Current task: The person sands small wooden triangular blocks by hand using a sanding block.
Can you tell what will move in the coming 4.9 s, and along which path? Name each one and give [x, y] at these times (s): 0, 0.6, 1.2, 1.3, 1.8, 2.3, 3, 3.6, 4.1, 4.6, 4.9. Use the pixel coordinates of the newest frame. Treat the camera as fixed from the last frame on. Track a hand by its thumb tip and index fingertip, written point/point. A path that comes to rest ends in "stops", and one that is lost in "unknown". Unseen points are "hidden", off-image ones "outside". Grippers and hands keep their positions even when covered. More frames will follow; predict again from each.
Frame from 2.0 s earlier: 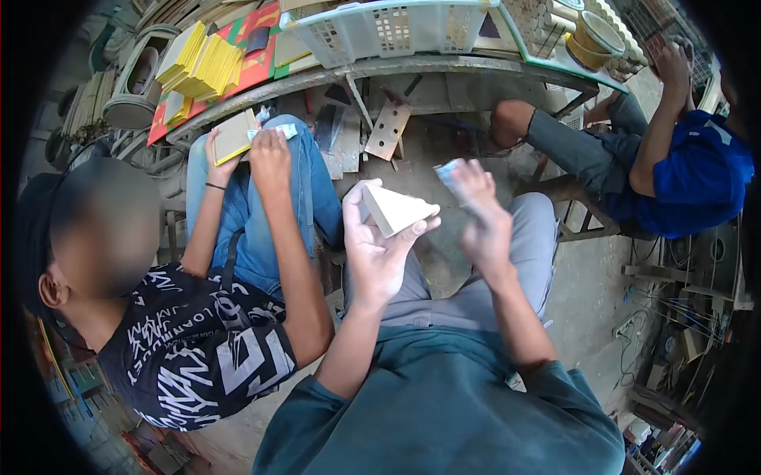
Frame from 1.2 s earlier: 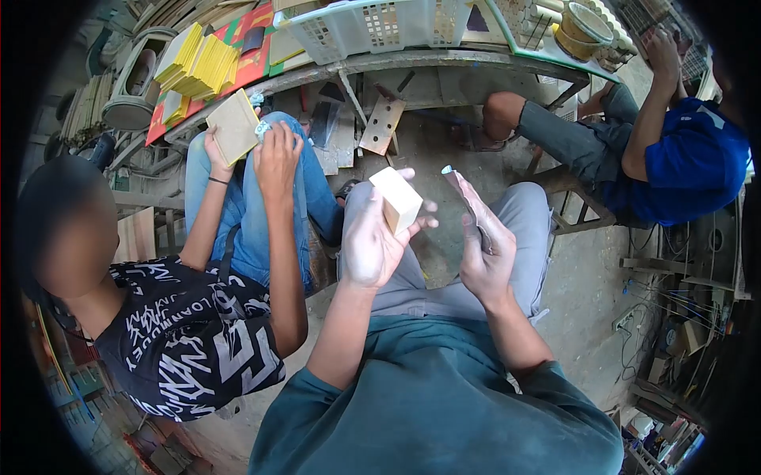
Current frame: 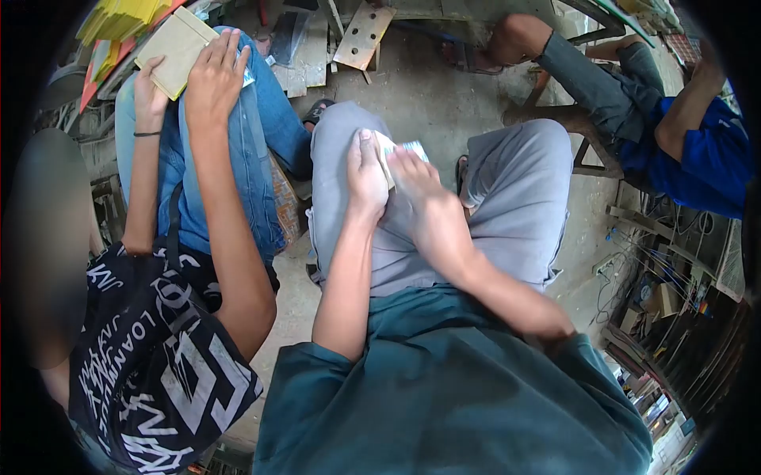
triangular wooden block: [384, 158] [386, 160] [381, 163] [383, 155] [380, 153] [388, 181] [379, 164] [440, 218] [452, 263] [375, 185] [338, 117]
maroon sandpaper sheet with blue-white backing: [411, 156] [422, 141] [419, 139] [423, 174] [421, 169] [413, 144] [425, 157] [522, 211] [559, 218] [435, 46] [438, 33]
left hand: [364, 130]/[386, 132] [364, 133]/[384, 136] [358, 136]/[377, 134] [355, 135]/[375, 133] [360, 133]/[377, 128] [376, 137]/[389, 129] [370, 134]/[390, 133] [410, 164]/[453, 185] [452, 258]/[475, 217] [368, 183]/[381, 160] [256, 43]/[245, 28]
right hand: [412, 185]/[396, 145] [413, 181]/[403, 144] [415, 193]/[401, 153] [414, 206]/[398, 166] [408, 201]/[398, 165] [411, 191]/[396, 154] [417, 193]/[398, 160] [523, 205]/[521, 189] [539, 215]/[550, 210] [432, 47]/[444, 39] outside

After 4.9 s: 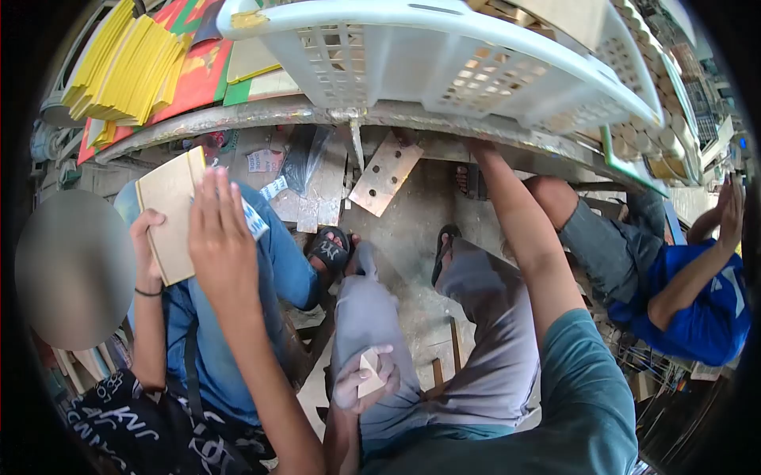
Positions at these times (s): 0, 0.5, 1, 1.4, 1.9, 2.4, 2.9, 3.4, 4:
triangular wooden block: [370, 373] [395, 351] [437, 387] outside outside outside outside outside outside
maroon sandpaper sheet with blue-white backing: [466, 200] [473, 167] [478, 140] stops
thin dark metal blade: [444, 150] [469, 215] [507, 350] outside outside outside hidden hidden outside
left hand: [275, 243]/[260, 209] [381, 340]/[412, 315] [413, 378]/[438, 338] outside outside outside outside outside outside
right hand: [444, 132]/[454, 113] [432, 140]/[429, 122] [499, 341]/[487, 331] outside outside outside outside outside outside

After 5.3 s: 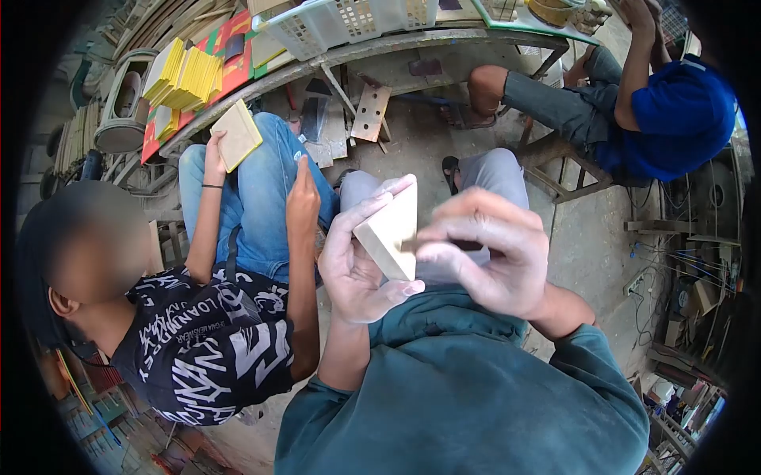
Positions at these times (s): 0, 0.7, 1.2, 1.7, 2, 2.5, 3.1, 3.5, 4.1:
triangular wooden block: [391, 234] [403, 228] [402, 245] [399, 240] [402, 241] [409, 234] [405, 178] [414, 181] [411, 190]
thin dark metal blade: [438, 245] [469, 204] [461, 220] [459, 282] [466, 283] [513, 180] [441, 206] stops
left hand: [425, 292]/[379, 195] [429, 289]/[395, 188] [429, 297]/[392, 202] [432, 308]/[394, 214] [433, 305]/[394, 212] [439, 290]/[395, 199] [444, 222]/[396, 145] [453, 227]/[408, 144] [450, 237]/[403, 152]
right hand: [433, 246]/[429, 229] [447, 216]/[447, 201] [446, 218]/[454, 208] [446, 268]/[446, 254] [458, 256]/[459, 248] [475, 183]/[481, 174] [446, 212]/[441, 198] [456, 204]/[452, 185] [460, 211]/[450, 195]

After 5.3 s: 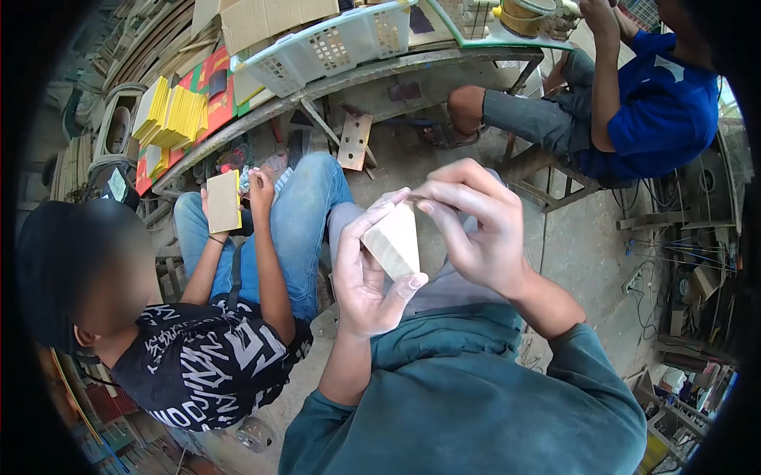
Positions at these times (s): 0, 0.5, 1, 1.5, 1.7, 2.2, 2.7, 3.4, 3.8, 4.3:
triangular wooden block: [394, 241] [389, 236] [391, 238] [391, 235] [388, 234] [386, 228] [379, 265] [380, 213] [386, 194] [391, 180]
thin dark metal blade: [423, 199] [422, 257] [426, 221] [427, 213] [444, 201] [415, 248] [426, 197] [420, 207] [421, 215] [409, 175]
left hand: [427, 278]/[380, 202] [425, 284]/[380, 205] [423, 284]/[381, 203] [421, 283]/[383, 204] [421, 282]/[382, 203] [421, 270]/[378, 197] [405, 296]/[371, 236] [380, 222]/[379, 204] [391, 190]/[388, 184] [394, 179]/[389, 172]
right hand: [432, 219]/[425, 206] [431, 248]/[425, 240] [427, 235]/[422, 229] [429, 219]/[424, 207] [436, 202]/[432, 187] [418, 249]/[409, 235] [411, 199]/[411, 193] [413, 194]/[413, 197] [413, 215]/[418, 220] [407, 174]/[409, 178]

